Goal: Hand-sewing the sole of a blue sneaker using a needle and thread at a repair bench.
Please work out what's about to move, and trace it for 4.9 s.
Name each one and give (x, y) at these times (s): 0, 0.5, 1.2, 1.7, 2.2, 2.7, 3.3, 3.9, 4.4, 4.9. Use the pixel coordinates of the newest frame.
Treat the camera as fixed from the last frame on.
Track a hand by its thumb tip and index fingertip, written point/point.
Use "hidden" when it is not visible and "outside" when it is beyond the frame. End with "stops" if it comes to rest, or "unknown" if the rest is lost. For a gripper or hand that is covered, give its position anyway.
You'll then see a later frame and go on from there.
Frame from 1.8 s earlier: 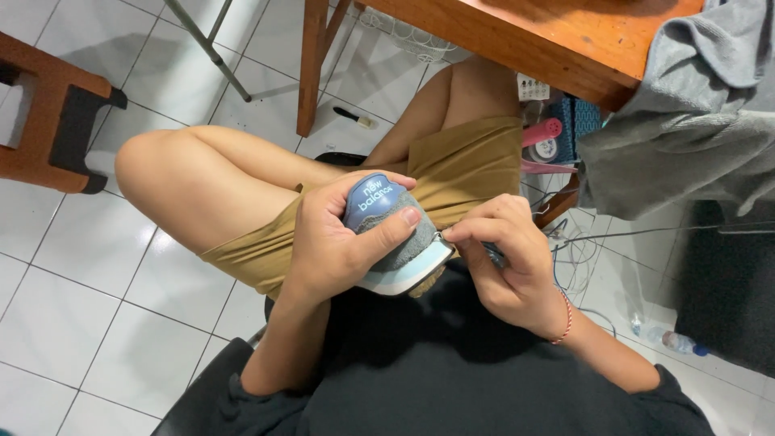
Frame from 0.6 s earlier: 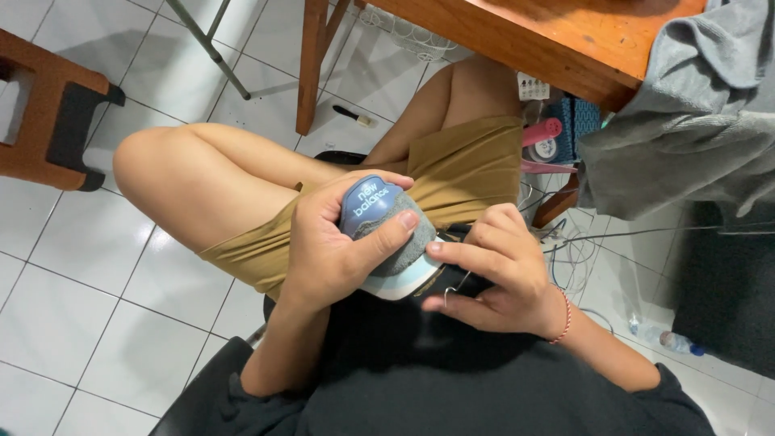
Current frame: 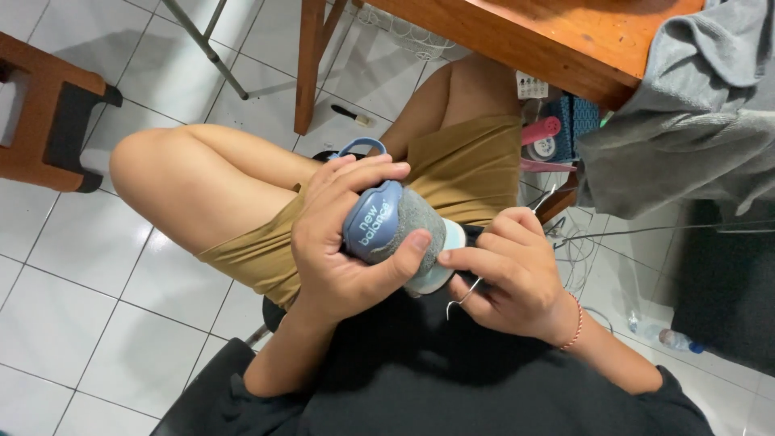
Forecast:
blue and grey sneaker: (400, 228) (398, 225) (390, 222) (385, 216) (366, 212) (341, 205) stops
thin metal hooked pick: (499, 254) (497, 257) (500, 242) (487, 253) (484, 235) (508, 227) (497, 224) (497, 226) (502, 220) (493, 227)
left hand: (427, 231)/(399, 191) (423, 232)/(378, 228) (412, 226)/(369, 217) (413, 276)/(356, 255) (364, 227)/(325, 219) (351, 242)/(298, 266) (355, 246)/(300, 267) stops
right hand: (450, 277)/(444, 256) (444, 276)/(443, 256) (494, 285)/(481, 249) (412, 291)/(454, 213) (458, 313)/(425, 231) (466, 261)/(455, 267) (459, 240)/(421, 250) (460, 248)/(418, 254) (460, 228)/(423, 241) (458, 244)/(414, 253)

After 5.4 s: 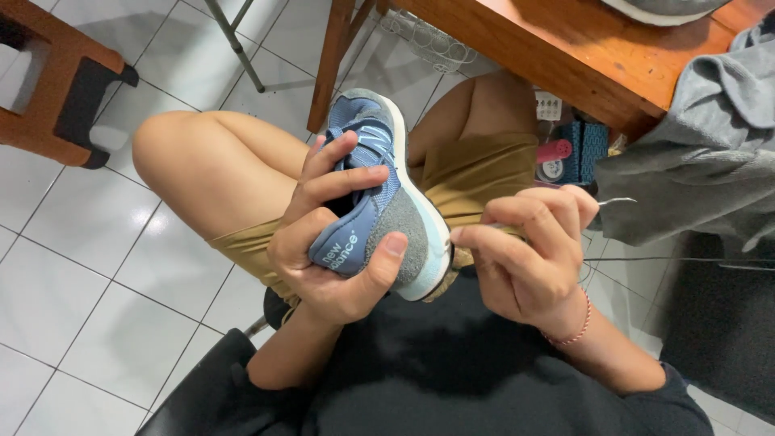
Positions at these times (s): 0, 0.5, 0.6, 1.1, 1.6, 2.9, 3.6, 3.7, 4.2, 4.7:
blue and grey sneaker: (383, 202) (385, 203) (386, 201) (393, 208) (417, 263) (463, 284) (450, 281) (448, 275) (445, 271) (384, 318)
thin metal hooked pick: (527, 224) (531, 236) (530, 229) (531, 227) (572, 215) (584, 130) (609, 113) (605, 110) (604, 108) (476, 123)
left hand: (401, 234)/(352, 255) (398, 240)/(346, 258) (400, 238)/(348, 257) (400, 251)/(351, 260) (312, 347)/(321, 314) (519, 414)/(476, 187) outside/(393, 395) outside/(400, 397) (405, 394)/(370, 405) outside/(343, 217)
right hand: (485, 231)/(457, 234) (484, 252)/(455, 255) (484, 252)/(458, 252) (493, 239)/(485, 241) (532, 233)/(563, 227) (566, 176)/(497, 137) (592, 153)/(482, 119) (591, 152)/(478, 117) (570, 157)/(499, 108) (444, 198)/(432, 171)

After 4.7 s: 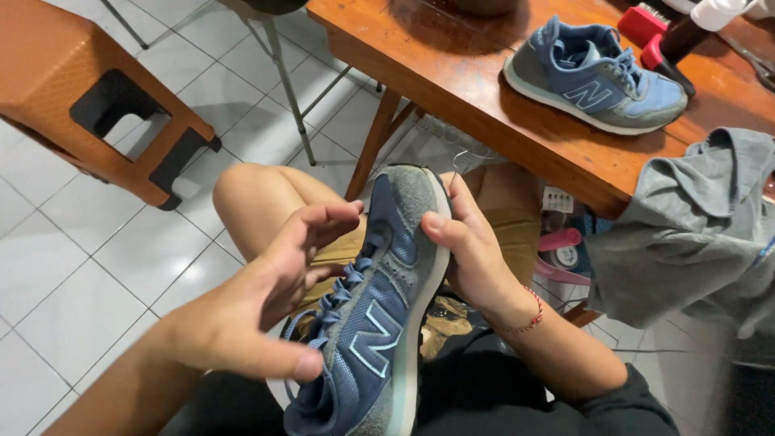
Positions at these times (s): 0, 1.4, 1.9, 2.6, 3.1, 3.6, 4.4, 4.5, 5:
blue and grey sneaker: (378, 309) (300, 284) (326, 279) (309, 268) (306, 278) (300, 284) (266, 284) (267, 285) (289, 294)
thin metal hooked pick: (455, 172) (411, 256) (400, 257) (361, 292) (403, 235) (396, 246) (375, 269) (376, 270) (385, 250)
left hand: (313, 363)/(358, 214) (325, 350)/(297, 210) (353, 340)/(286, 215) (340, 309)/(292, 210) (323, 321)/(315, 222) (325, 326)/(315, 224) (259, 337)/(279, 217) (256, 334)/(276, 219) (257, 313)/(277, 221)
right hand: (429, 217)/(427, 206) (375, 275)/(383, 246) (354, 283)/(371, 205) (315, 320)/(342, 268) (377, 255)/(377, 255) (370, 265)/(367, 272) (350, 285)/(344, 281) (350, 283)/(346, 279) (378, 256)/(366, 240)

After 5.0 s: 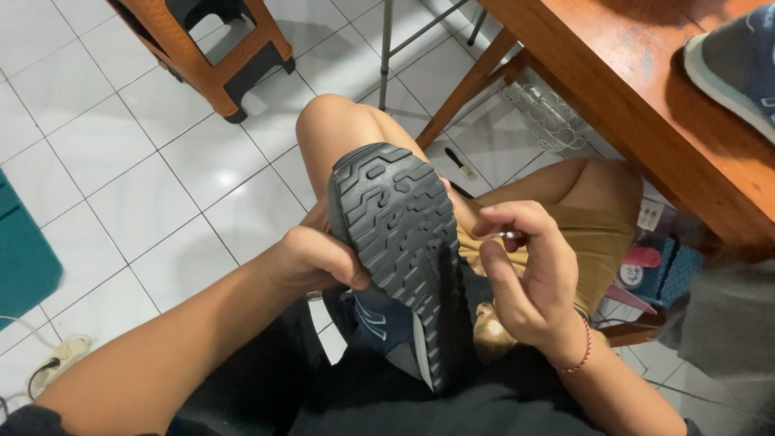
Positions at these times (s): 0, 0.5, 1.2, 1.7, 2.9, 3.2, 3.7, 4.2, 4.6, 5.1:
blue and grey sneaker: (400, 257) (391, 269) (398, 264) (400, 250) (505, 160) (481, 172) (439, 204) (441, 207) (445, 204) (470, 194)
thin metal hooked pick: (509, 235) (523, 234) (528, 235) (513, 241) hidden hidden hidden hidden hidden hidden
left hand: (362, 268)/(402, 174) (339, 225)/(363, 185) (395, 250)/(434, 195) (390, 259)/(431, 212) (381, 214)/(389, 233) (356, 189)/(382, 207) (409, 250)/(443, 251) (406, 255)/(411, 252) (390, 253)/(428, 233) (410, 258)/(420, 252)
right hand: (496, 239)/(489, 219) (491, 227)/(480, 224) (490, 228)/(482, 226) (475, 274)/(493, 242) (527, 185)/(515, 170) (507, 182)/(484, 174) (463, 208)/(451, 222) (468, 218)/(450, 231) (468, 211)/(452, 225) (478, 205)/(470, 223)

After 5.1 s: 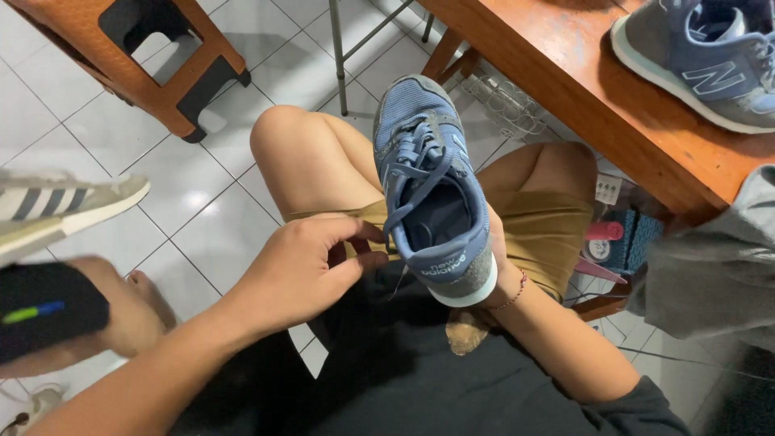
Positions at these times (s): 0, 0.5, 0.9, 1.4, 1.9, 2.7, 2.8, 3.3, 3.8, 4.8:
blue and grey sneaker: (430, 188) (413, 202) (397, 212) (401, 207) (417, 197) (410, 200) (406, 205) (420, 210) (413, 237) (610, 222)
thin metal hooked pick: hidden hidden hidden hidden hidden hidden hidden (418, 287) (502, 248) (714, 151)
left hand: (375, 257)/(386, 250) (397, 295)/(401, 262) (359, 272)/(367, 251) (388, 273)/(380, 269) (360, 242)/(362, 194) (379, 236)/(385, 225) (379, 249)/(394, 243) (419, 302)/(421, 229) (430, 305)/(421, 221) (661, 186)/(609, 150)
right hand: (439, 197)/(434, 216) (432, 203)/(419, 220) (419, 216)/(393, 222) (425, 217)/(406, 224) (438, 202)/(429, 222) (434, 206)/(394, 208) (428, 210)/(407, 224) (431, 203)/(410, 224) (432, 193)/(386, 219) (748, 157)/(669, 139)

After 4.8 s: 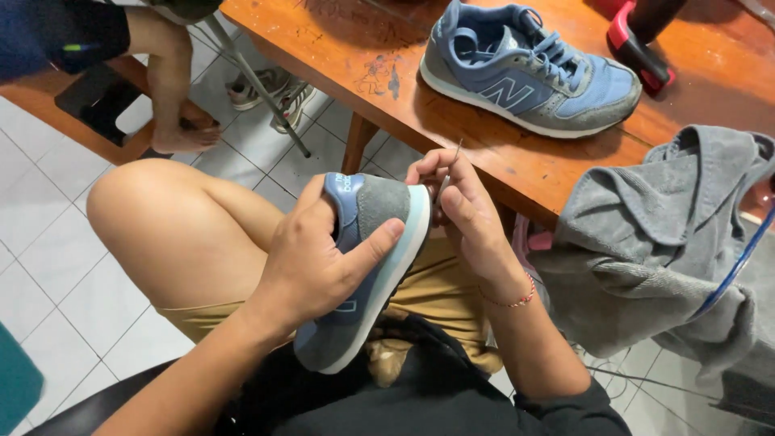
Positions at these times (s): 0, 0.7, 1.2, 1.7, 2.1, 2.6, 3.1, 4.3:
blue and grey sneaker: (363, 266) (374, 274) (289, 252) (188, 227) (109, 234) (123, 343) (299, 399) (352, 352)
thin metal hooked pick: (444, 184) (465, 226) (386, 185) (270, 155) (197, 206) (215, 393) outside (461, 401)
left hand: (393, 227)/(371, 192) (406, 298)/(366, 187) (306, 267)/(281, 178) (182, 218)/(182, 165) (93, 199)/(144, 156) (61, 354)/(156, 268) (272, 395)/(321, 328) (390, 297)/(410, 296)
right hand: (448, 191)/(423, 173) (417, 243)/(432, 193) (336, 214)/(351, 152) (227, 177)/(247, 130) (141, 225)/(187, 128) (183, 365)/(214, 275) (340, 417)/(418, 341) (403, 388)/(486, 342)

